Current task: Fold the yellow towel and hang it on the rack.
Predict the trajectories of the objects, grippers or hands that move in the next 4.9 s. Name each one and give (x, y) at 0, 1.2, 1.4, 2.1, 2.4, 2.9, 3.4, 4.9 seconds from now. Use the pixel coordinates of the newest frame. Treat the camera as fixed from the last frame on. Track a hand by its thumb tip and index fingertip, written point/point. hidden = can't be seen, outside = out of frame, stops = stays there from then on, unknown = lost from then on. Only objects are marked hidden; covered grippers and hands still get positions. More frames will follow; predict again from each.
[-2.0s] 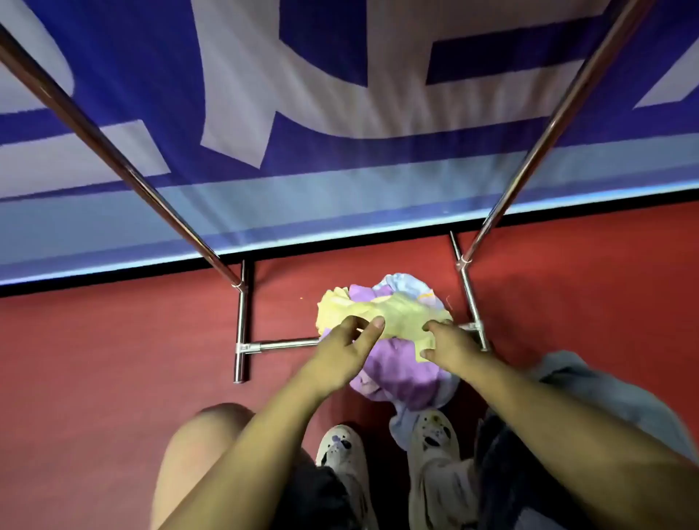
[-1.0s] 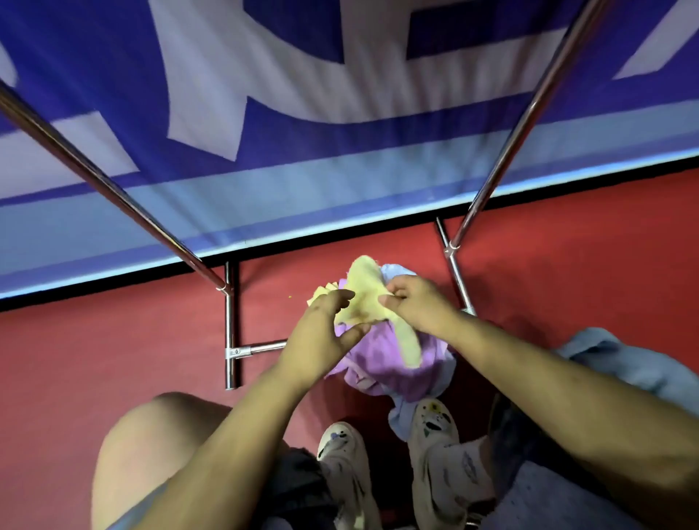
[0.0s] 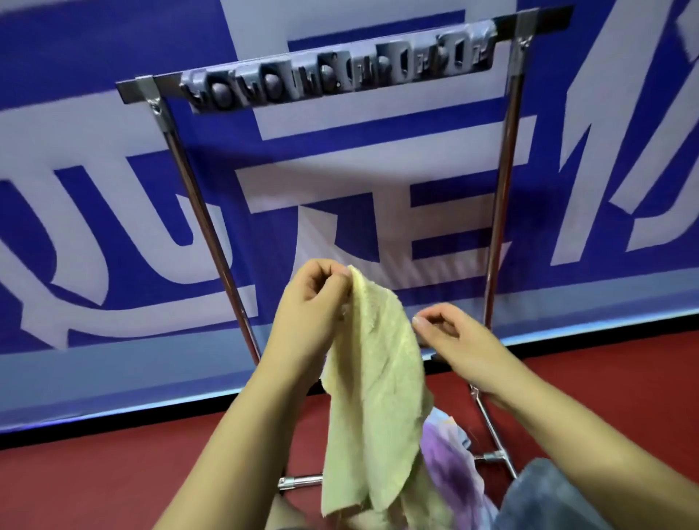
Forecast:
yellow towel: (377, 399) (425, 381) (411, 391) (364, 355) (358, 338) (363, 327) (396, 390) (416, 386)
left hand: (350, 272)/(356, 277) (359, 282)/(359, 264) (366, 283)/(378, 289) (254, 258)/(256, 266) (213, 252)/(221, 249) (207, 269)/(206, 275) (371, 321)/(368, 324) (381, 398)/(379, 388)
right hand: (412, 320)/(410, 325) (371, 278)/(380, 284) (364, 284)/(368, 286) (430, 326)/(445, 329) (462, 278)/(453, 278) (491, 222)/(476, 225) (394, 310)/(388, 314) (434, 285)/(417, 297)

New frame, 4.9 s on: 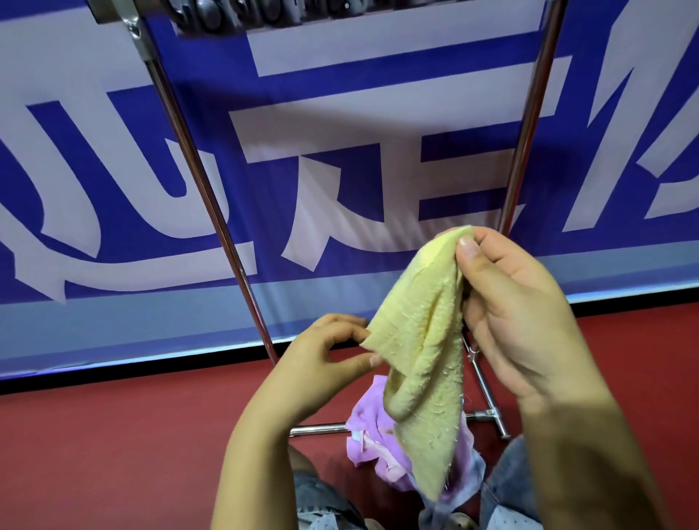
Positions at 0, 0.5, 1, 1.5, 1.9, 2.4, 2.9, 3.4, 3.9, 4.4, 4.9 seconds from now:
yellow towel: (426, 350) (375, 259) (369, 259) (383, 314) (379, 332) (388, 353) (387, 351) (384, 329) (386, 315) (383, 324) (371, 302)
left hand: (383, 360)/(381, 349) (243, 167)/(246, 129) (206, 134)/(212, 151) (289, 212)/(292, 226) (362, 235)/(358, 248) (375, 240)/(376, 237) (367, 227)/(398, 218) (370, 257)/(329, 217) (330, 200)/(324, 185) (383, 222)/(370, 205) (368, 151)/(363, 146)
right hand: (450, 241)/(431, 253) (491, 110)/(467, 114) (517, 111)/(467, 111) (453, 192)/(443, 192) (401, 224)/(392, 210) (377, 239)/(358, 224) (373, 251)/(374, 207) (407, 234)/(389, 219) (406, 190)/(400, 170) (369, 211)/(382, 172) (392, 337)/(387, 303)

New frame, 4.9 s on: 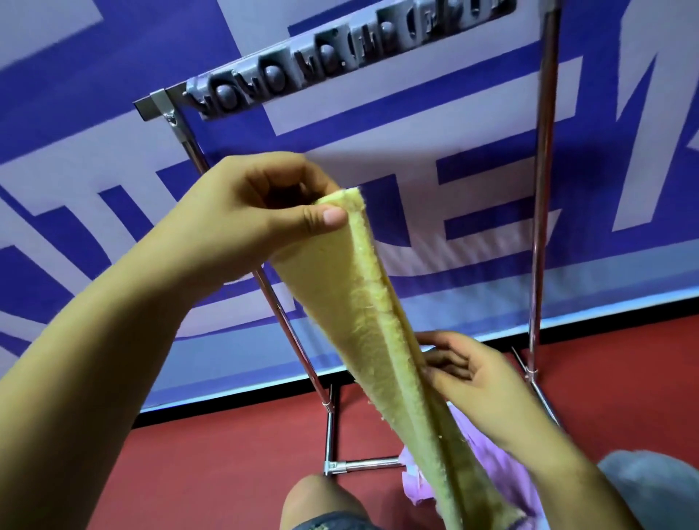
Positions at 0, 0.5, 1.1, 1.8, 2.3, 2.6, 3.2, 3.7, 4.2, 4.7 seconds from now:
yellow towel: (382, 344) (383, 332) (376, 325) (381, 322) (368, 335) (380, 353) (423, 417) (413, 413) (431, 406) (415, 411)
left hand: (351, 213)/(349, 206) (351, 184)/(345, 180) (335, 158)/(326, 159) (317, 157)/(311, 157) (326, 175)/(314, 173) (327, 197)/(324, 190) (367, 335)/(393, 327) (388, 346)/(367, 295) (410, 380)/(355, 288) (400, 339)/(360, 262)
right hand: (416, 372)/(406, 339) (415, 367)/(420, 349) (439, 364)/(420, 358) (437, 355)/(442, 359) (428, 400)/(389, 406) (415, 393)/(393, 394) (441, 332)/(413, 317) (435, 320)/(403, 312) (452, 289)/(430, 270) (449, 330)/(418, 280)

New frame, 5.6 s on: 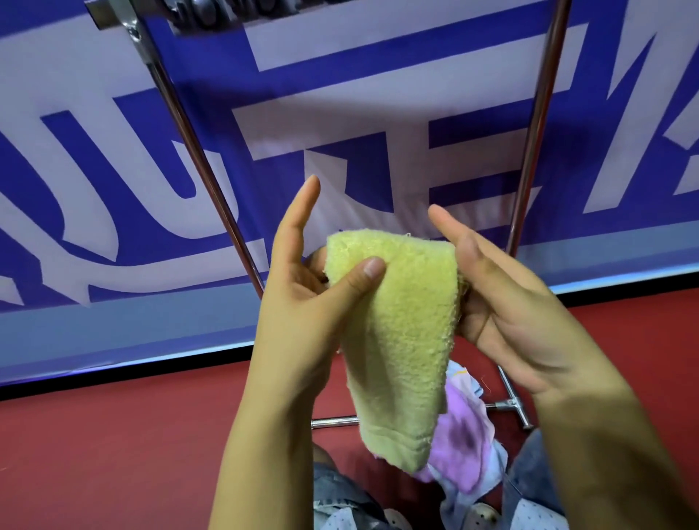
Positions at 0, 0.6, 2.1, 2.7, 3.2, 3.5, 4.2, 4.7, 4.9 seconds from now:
yellow towel: (399, 339) (396, 342) (388, 306) (331, 175) (276, 151) (254, 145) (157, 50) (172, 67) (173, 51)
left hand: (383, 271)/(329, 175) (346, 286)/(294, 209) (327, 207)/(260, 140) (249, 17)/outside outside outside (137, 27)/outside outside outside
right hand: (461, 251)/(423, 209) (406, 252)/(386, 203) (402, 166)/(389, 94) outside outside outside outside outside outside

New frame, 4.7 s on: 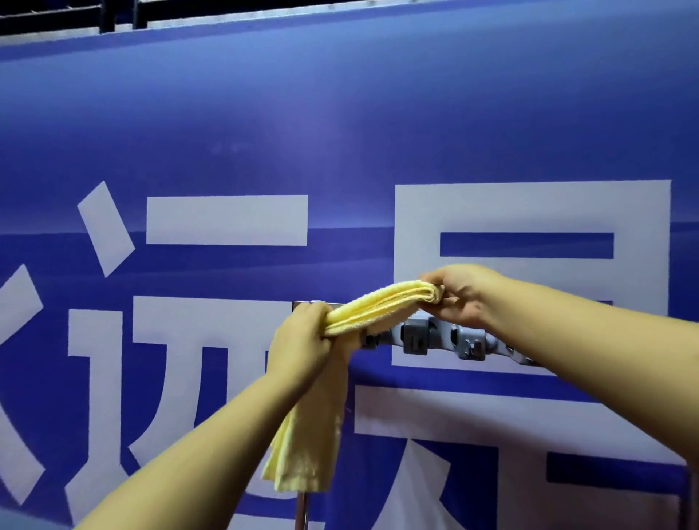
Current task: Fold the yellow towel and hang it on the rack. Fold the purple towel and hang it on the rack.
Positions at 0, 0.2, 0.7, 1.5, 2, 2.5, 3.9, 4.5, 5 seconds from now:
yellow towel: (333, 355) (343, 347) (363, 378) (371, 392) (358, 384) stops
left hand: (335, 328)/(339, 318) (344, 325)/(341, 315) (365, 336)/(378, 322) (388, 426)/(378, 385) outside outside outside outside outside
right hand: (418, 293)/(415, 288) (441, 345)/(433, 336) (434, 438)/(427, 415) (402, 464)/(394, 437) outside outside outside outside outside

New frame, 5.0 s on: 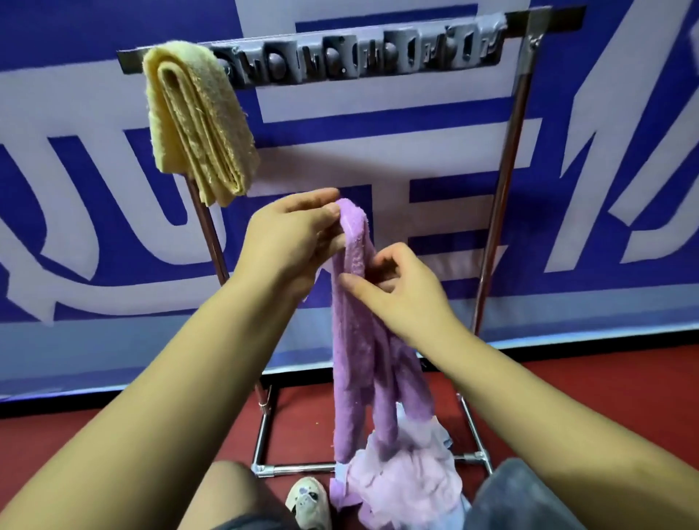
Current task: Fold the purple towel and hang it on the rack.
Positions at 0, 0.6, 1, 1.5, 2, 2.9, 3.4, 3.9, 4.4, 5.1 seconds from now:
purple towel: (366, 344) (362, 335) (414, 388) (362, 352) (350, 361) (344, 332) (349, 337) (367, 399) (378, 406) (385, 401)
left hand: (335, 211)/(342, 195) (305, 245)/(292, 224) (383, 258)/(372, 230) (382, 260)/(358, 255) (332, 221)/(331, 224) (223, 194)/(227, 193) (207, 228)/(204, 225) (338, 295)/(336, 301) (373, 310)/(377, 308) (370, 330)/(371, 314)
right hand: (337, 276)/(370, 270) (400, 245)/(404, 236) (342, 230)/(351, 218) (353, 240)/(357, 228) (360, 319)/(360, 313) (436, 296)/(448, 301) (482, 229)/(469, 237) (385, 295)/(374, 294) (377, 303)/(368, 300) (402, 300)/(382, 300)

